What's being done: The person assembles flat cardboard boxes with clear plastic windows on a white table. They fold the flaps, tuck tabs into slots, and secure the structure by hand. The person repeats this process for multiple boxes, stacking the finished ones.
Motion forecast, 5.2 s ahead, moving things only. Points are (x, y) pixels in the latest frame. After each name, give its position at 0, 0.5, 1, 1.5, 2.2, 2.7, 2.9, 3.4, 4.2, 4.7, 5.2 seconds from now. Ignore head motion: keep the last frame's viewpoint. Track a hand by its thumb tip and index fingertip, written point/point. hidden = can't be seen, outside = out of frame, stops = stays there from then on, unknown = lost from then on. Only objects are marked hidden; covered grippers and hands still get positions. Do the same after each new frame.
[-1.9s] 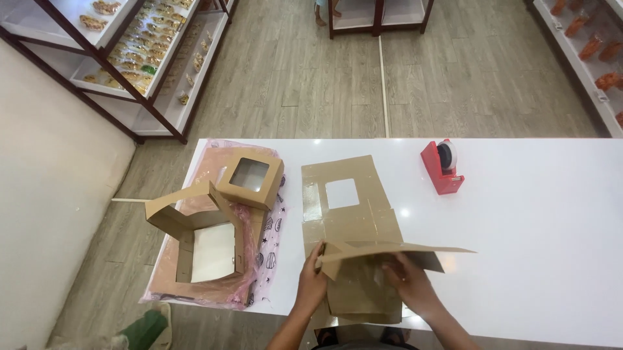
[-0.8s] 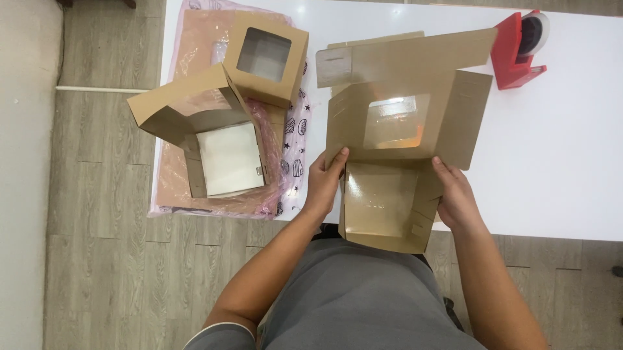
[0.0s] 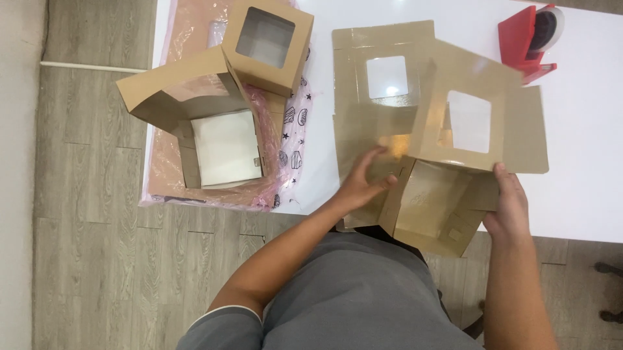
brown cardboard window box: (456, 163) (438, 181) (438, 175) (397, 128) (390, 114) (382, 113) (380, 112) (376, 124) (379, 143) (360, 162) (356, 164)
flat cardboard box blank with window: (380, 119) (383, 126) (395, 107) (464, 135) stops
white paper liner: (226, 149) (226, 149) (226, 149) (226, 149) (232, 144) (216, 131) (250, 140) (385, 166) (368, 180) (363, 219) (379, 224)
left hand: (388, 173)/(381, 150) (347, 151)/(344, 149) (340, 144)/(336, 144) (320, 152)/(319, 144) (253, 157)/(222, 118) (228, 149)/(212, 121) (259, 149)/(252, 126) (389, 177)/(400, 133) (384, 201)/(384, 184) (383, 184)/(384, 173) (383, 191)/(383, 176)
right hand: (496, 165)/(488, 170) (465, 179)/(457, 182) (461, 185)/(451, 187) (443, 141)/(449, 132) (449, 168)/(443, 165) (405, 180)/(414, 164) (399, 193)/(396, 188) (391, 212)/(382, 207) (400, 186)/(409, 175) (401, 200)/(414, 185) (406, 198)/(423, 179)

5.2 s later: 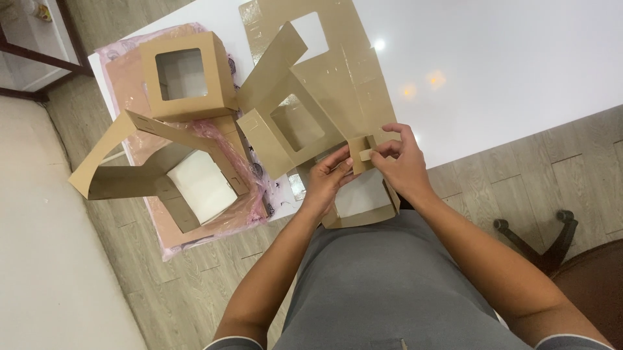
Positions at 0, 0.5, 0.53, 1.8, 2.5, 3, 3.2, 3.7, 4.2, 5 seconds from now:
brown cardboard window box: (321, 146) (315, 147) (316, 147) (323, 153) (316, 139) (318, 138) (330, 135) (391, 99) (364, 105) (342, 138)
white paper liner: (360, 194) (361, 192) (361, 192) (357, 192) (357, 181) (363, 176) (350, 161) (414, 135) (389, 143) (336, 173)
left hand: (353, 161)/(350, 146) (361, 162)/(359, 148) (361, 162)/(359, 147) (357, 168)/(356, 158) (363, 156)/(359, 138) (359, 145)/(363, 130) (371, 145)/(372, 127) (388, 112)/(383, 99) (324, 120)/(314, 104) (298, 151)/(299, 142)
right hand: (373, 159)/(384, 131) (375, 157)/(384, 128) (375, 156)/(383, 128) (364, 165)/(370, 132) (366, 150)/(363, 132) (368, 145)/(364, 130) (380, 144)/(372, 126) (438, 97)/(434, 76) (468, 71)/(471, 25) (332, 131)/(336, 120)

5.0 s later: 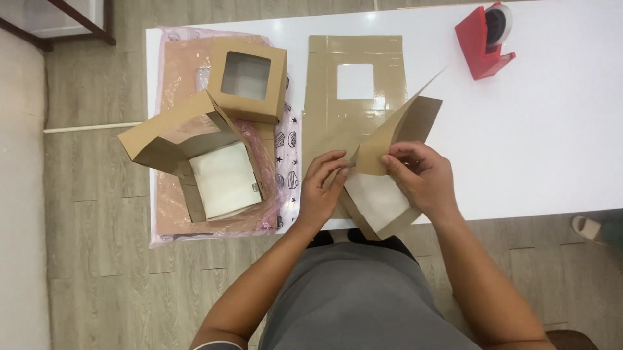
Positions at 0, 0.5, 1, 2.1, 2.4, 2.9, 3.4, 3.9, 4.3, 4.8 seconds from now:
brown cardboard window box: (382, 170) (377, 165) (377, 168) (377, 162) (376, 161) (374, 169) (375, 159) (369, 154) (369, 152) (359, 157)
white paper liner: (378, 197) (357, 193) (357, 195) (355, 192) (354, 192) (361, 196) (363, 196) (365, 180) (366, 180) (360, 187)
left hand: (346, 170)/(348, 162) (359, 168)/(358, 158) (363, 167)/(361, 159) (360, 160)/(357, 154) (359, 159)/(358, 154) (363, 166)/(362, 156) (363, 170)/(365, 148) (334, 155)/(302, 118) (332, 128)/(340, 134) (366, 150)/(366, 146)
right hand: (384, 160)/(389, 153) (378, 171)/(388, 165) (368, 174)/(379, 173) (369, 170)/(378, 171) (365, 168)/(376, 170) (363, 166)/(374, 168) (370, 159)/(373, 155) (401, 159)/(412, 152) (413, 155)/(413, 155) (404, 161)/(402, 157)

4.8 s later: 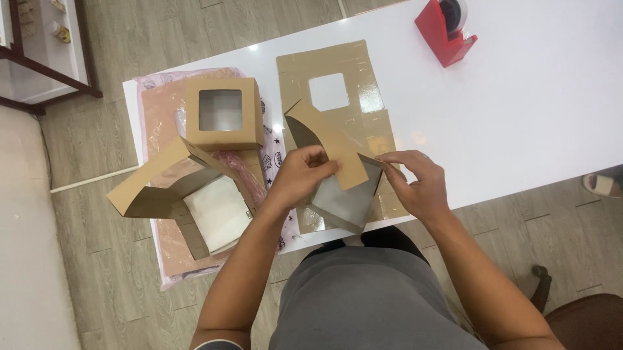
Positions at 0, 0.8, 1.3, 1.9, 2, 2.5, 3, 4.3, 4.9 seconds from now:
brown cardboard window box: (339, 170) (351, 161) (335, 163) (329, 167) (333, 169) (327, 182) (321, 179) (342, 191) (338, 173)
white paper liner: (346, 198) (356, 190) (346, 194) (342, 202) (348, 206) (332, 209) (315, 198) (341, 213) (320, 159)
left hand: (342, 163)/(343, 158) (346, 160)/(353, 145) (342, 152)/(351, 141) (351, 175)/(354, 168) (349, 176)/(353, 171) (366, 181)/(366, 173) (361, 195)/(360, 170) (318, 222)/(298, 179) (323, 207)/(304, 171)
right hand: (384, 165)/(381, 161) (381, 176)/(380, 169) (370, 177)/(382, 148) (369, 181)/(379, 158) (370, 182)/(379, 160) (371, 179)/(377, 164) (361, 185)/(367, 167) (368, 210)/(378, 174) (369, 195)/(385, 162)

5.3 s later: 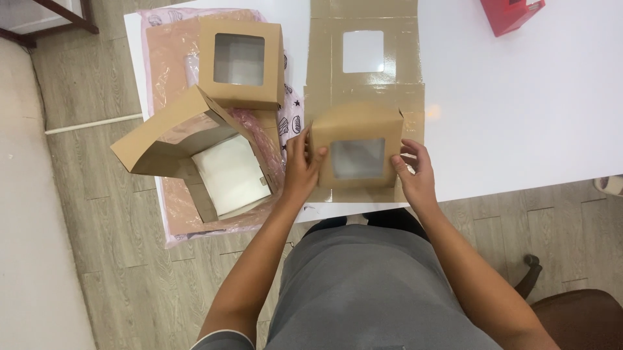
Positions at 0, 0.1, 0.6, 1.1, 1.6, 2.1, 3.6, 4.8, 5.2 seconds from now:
brown cardboard window box: (357, 151) (357, 152) (365, 153) (361, 156) (360, 159) (364, 168) (366, 164) (232, 35) (186, 43)
white paper liner: (357, 158) (357, 156) (365, 158) (361, 159) (360, 161) (365, 171) (365, 166) (229, 41) (180, 47)
left hand: (327, 147)/(310, 127) (328, 141)/(318, 132) (340, 137)/(328, 132) (339, 123)/(329, 113) (332, 133)/(331, 116) (360, 212)/(374, 182) (340, 150)/(333, 127) (217, 236)/(215, 215) (106, 217)/(98, 206)
right hand: (394, 155)/(406, 140) (394, 151)/(404, 142) (399, 125)/(413, 113) (393, 123)/(391, 121) (383, 124)/(391, 122) (383, 176)/(378, 158) (396, 155)/(408, 131) (278, 38)/(301, 15) (210, 28)/outside

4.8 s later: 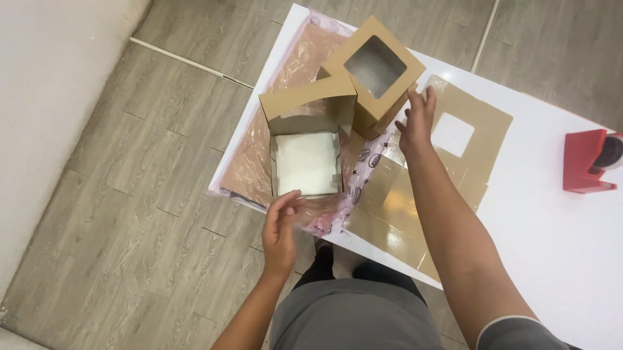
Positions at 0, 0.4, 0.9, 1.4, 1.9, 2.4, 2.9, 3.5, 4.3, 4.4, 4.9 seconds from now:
brown cardboard window box: (374, 70) (341, 55) (345, 54) (313, 65) (306, 55) stops
flat cardboard box blank with window: (438, 175) (438, 175) (438, 175) (438, 175) (438, 175) (437, 188) (463, 204) (479, 200) (463, 196) (462, 198) (459, 171)
white paper liner: (370, 72) (337, 55) (340, 58) (312, 67) (306, 60) (306, 60) (306, 60) hidden hidden hidden hidden
brown cardboard window box: (375, 122) (375, 122) (375, 122) (378, 88) (378, 82) stops
left hand: (290, 211)/(296, 193) (211, 140)/(208, 128) (309, 51)/(298, 44) (285, 58)/(277, 56) (232, 156)/(237, 149) (375, 214)/(381, 195) (397, 205)/(383, 185) (455, 229)/(441, 220) (435, 235)/(436, 214) (437, 234)/(437, 212) (365, 199)/(383, 199)
right hand: (410, 93)/(433, 88) (370, 56)/(411, 38) (373, 70)/(387, 57) (386, 113)/(400, 87) (418, 199)/(433, 183) (456, 232)/(479, 236) (495, 251)/(504, 236) (502, 240)/(494, 222) (453, 247)/(463, 223) (454, 245)/(465, 221) (446, 210)/(453, 188)

